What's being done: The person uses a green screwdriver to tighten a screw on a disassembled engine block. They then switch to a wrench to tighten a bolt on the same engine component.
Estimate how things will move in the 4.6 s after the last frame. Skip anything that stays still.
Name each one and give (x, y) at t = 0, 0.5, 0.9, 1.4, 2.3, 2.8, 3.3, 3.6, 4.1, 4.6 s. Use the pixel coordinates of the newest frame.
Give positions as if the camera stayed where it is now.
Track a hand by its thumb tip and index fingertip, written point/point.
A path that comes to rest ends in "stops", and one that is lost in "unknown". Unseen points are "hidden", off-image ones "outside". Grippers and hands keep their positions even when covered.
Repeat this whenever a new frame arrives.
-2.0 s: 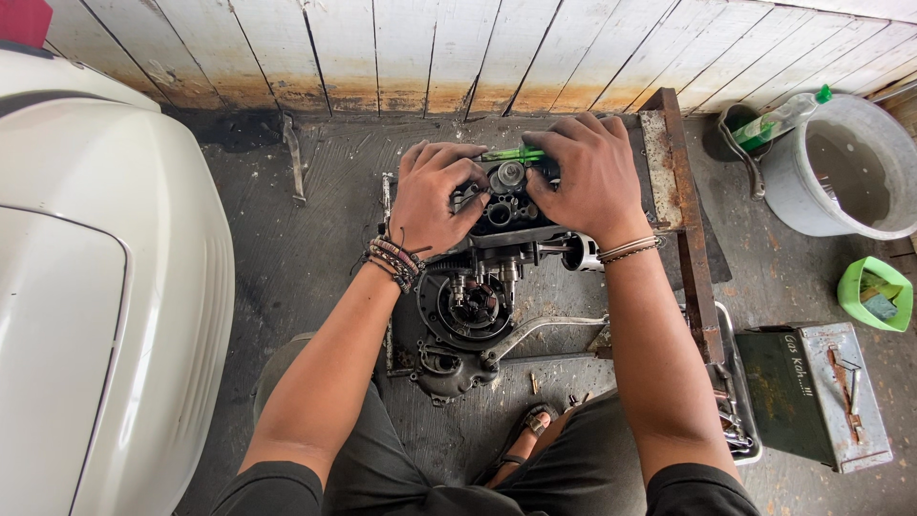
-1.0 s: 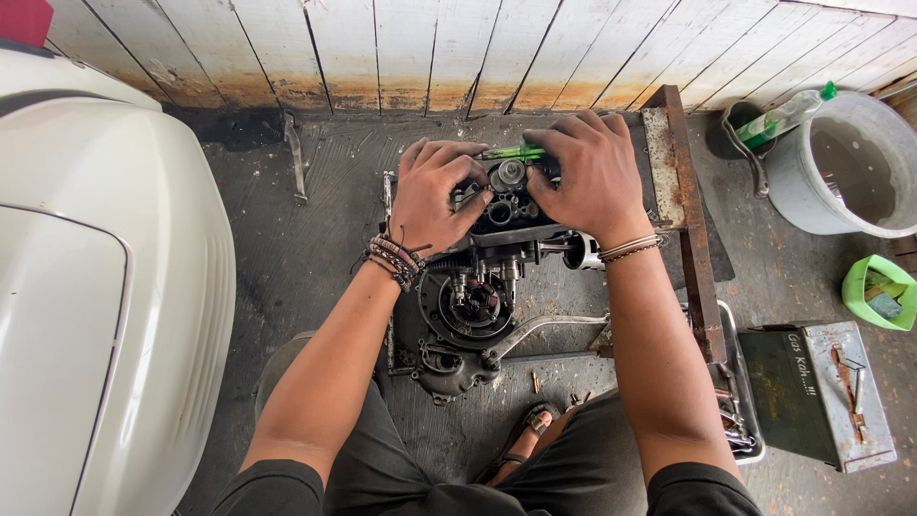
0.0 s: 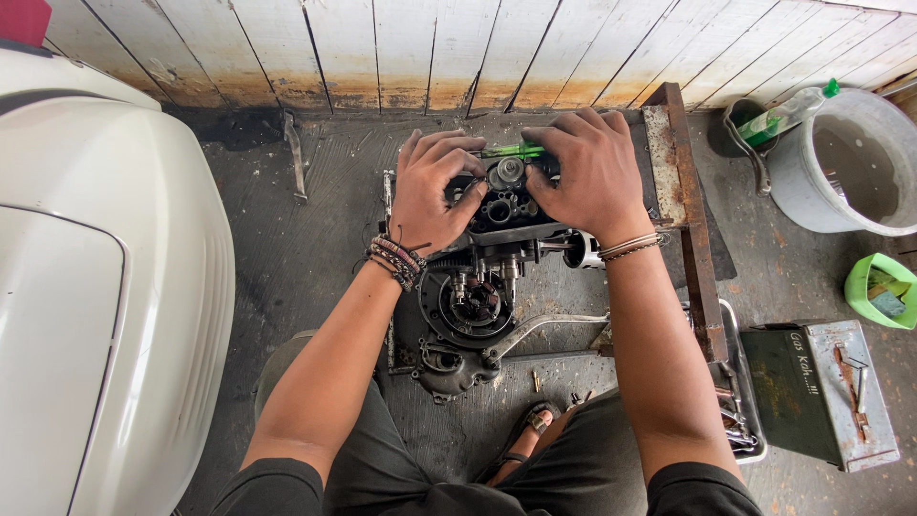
green-handled screwdriver: (494, 152) (520, 152) (487, 154) (487, 153) (491, 151) (510, 154) (495, 153) (482, 145) (476, 125) (493, 132)
small metal screw: (480, 179) (497, 184) (514, 224) (527, 256) hidden hidden hidden hidden hidden hidden
left hand: (484, 181)/(483, 178) (481, 185)/(486, 166) (490, 229)/(509, 210) (499, 258)/(520, 243) (516, 202)/(520, 193) (495, 141)/(502, 135) (471, 131)/(473, 127) (441, 126)/(442, 130) (439, 142)/(443, 143) (456, 149)/(465, 144)
right hand: (525, 171)/(527, 138) (517, 170)/(523, 136) (528, 164)/(524, 136) (529, 170)/(523, 138) (526, 168)/(527, 138) (530, 165)/(532, 145) (538, 154)/(524, 138) (540, 147)/(557, 121) (519, 178)/(508, 153) (511, 188)/(507, 154)

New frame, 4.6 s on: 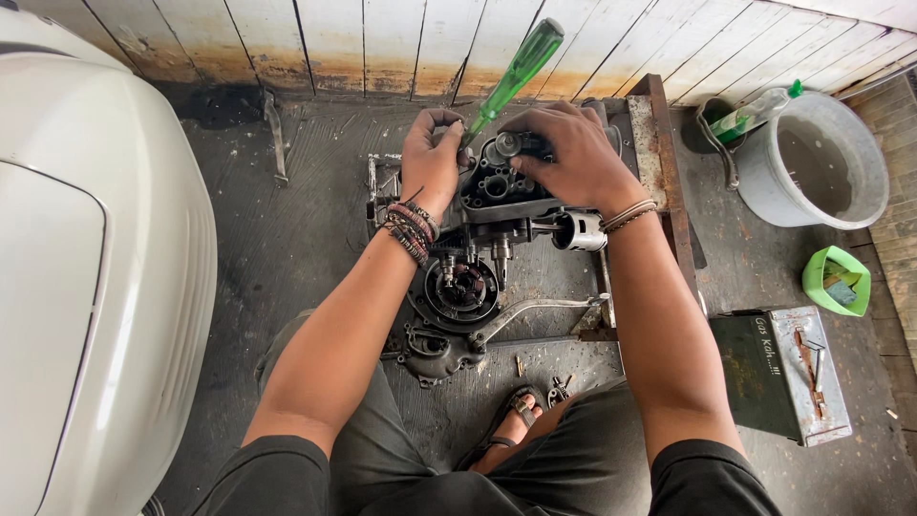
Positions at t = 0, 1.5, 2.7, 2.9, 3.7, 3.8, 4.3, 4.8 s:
green-handled screwdriver: (491, 109) (513, 107) (775, 231) (741, 293) (668, 361) (650, 355) (581, 360) (578, 387)
small metal screw: hidden hidden (610, 200) (629, 247) (637, 334) hidden hidden hidden
left hand: (455, 126)/(463, 121) (472, 124)/(474, 121) (606, 198)/(612, 190) (622, 247)/(632, 243) (637, 330)/(634, 335) (616, 333)/(610, 335) (553, 361)/(546, 360) (539, 363)/(533, 364)
right hand: (511, 164)/(507, 130) (538, 155)/(548, 139) (739, 207)/(728, 204) (682, 272)/(684, 269) (633, 337)/(638, 340) (613, 343)/(618, 345) (570, 364)/(569, 365) (564, 386)/(567, 378)

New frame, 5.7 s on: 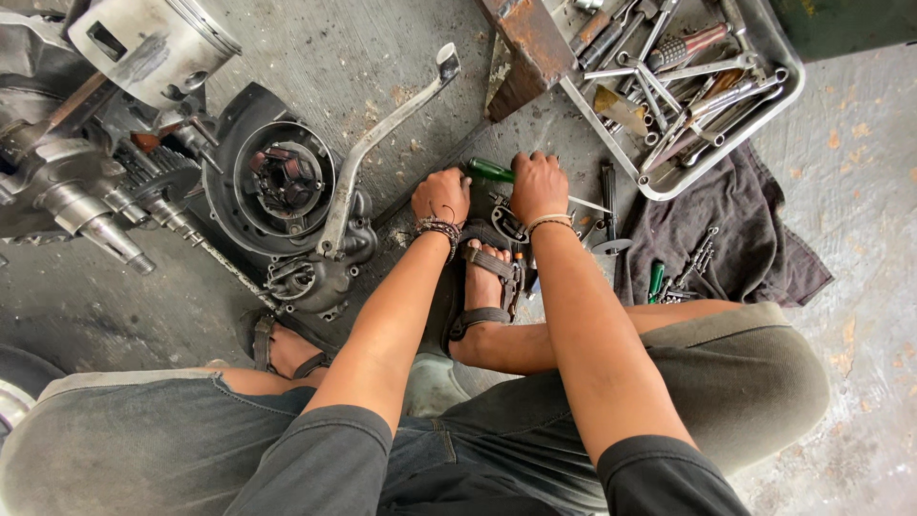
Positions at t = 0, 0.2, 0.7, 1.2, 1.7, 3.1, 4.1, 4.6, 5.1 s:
green-handled screwdriver: (527, 181) (527, 181) (522, 181) (510, 176) (509, 162) stops
silver combination wrench: hidden hidden hidden hidden (582, 291) (582, 291) (567, 269) (327, 385) hidden
left hand: (467, 183)/(461, 185) (467, 190)/(461, 185) (467, 203)/(461, 186) (472, 209)/(472, 188) (435, 186)/(428, 166) (449, 222)/(444, 200) (420, 230)/(416, 212) (291, 339)/(308, 331) outside
right hand: (525, 180)/(517, 172) (528, 183)/(519, 174) (513, 184)/(507, 171) (497, 189)/(499, 173) (571, 180)/(587, 143) (585, 258)/(577, 245) (580, 242)/(587, 237) (485, 289)/(465, 253) unknown

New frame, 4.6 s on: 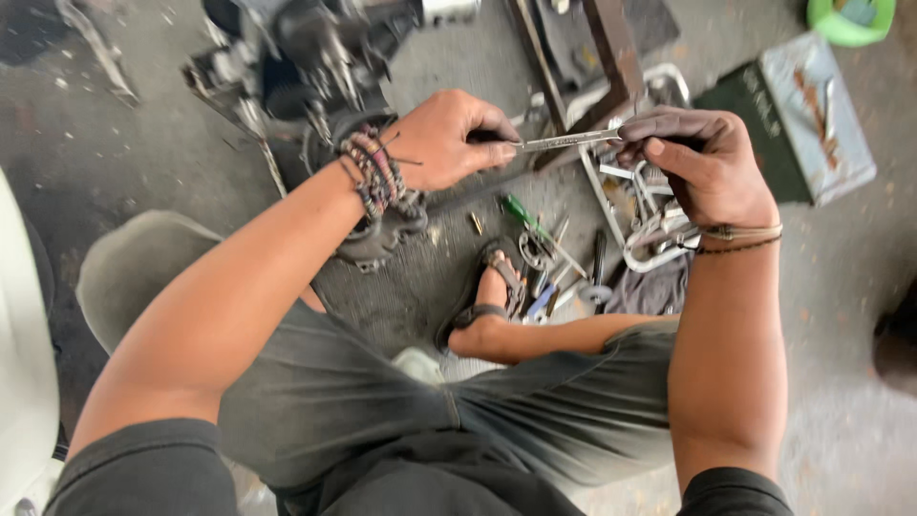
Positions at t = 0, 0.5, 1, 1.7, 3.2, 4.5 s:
silver combination wrench: (567, 140) outside outside outside outside outside
left hand: (514, 146)/(508, 160) outside outside outside outside outside
right hand: (641, 145)/(628, 132) outside outside outside outside outside

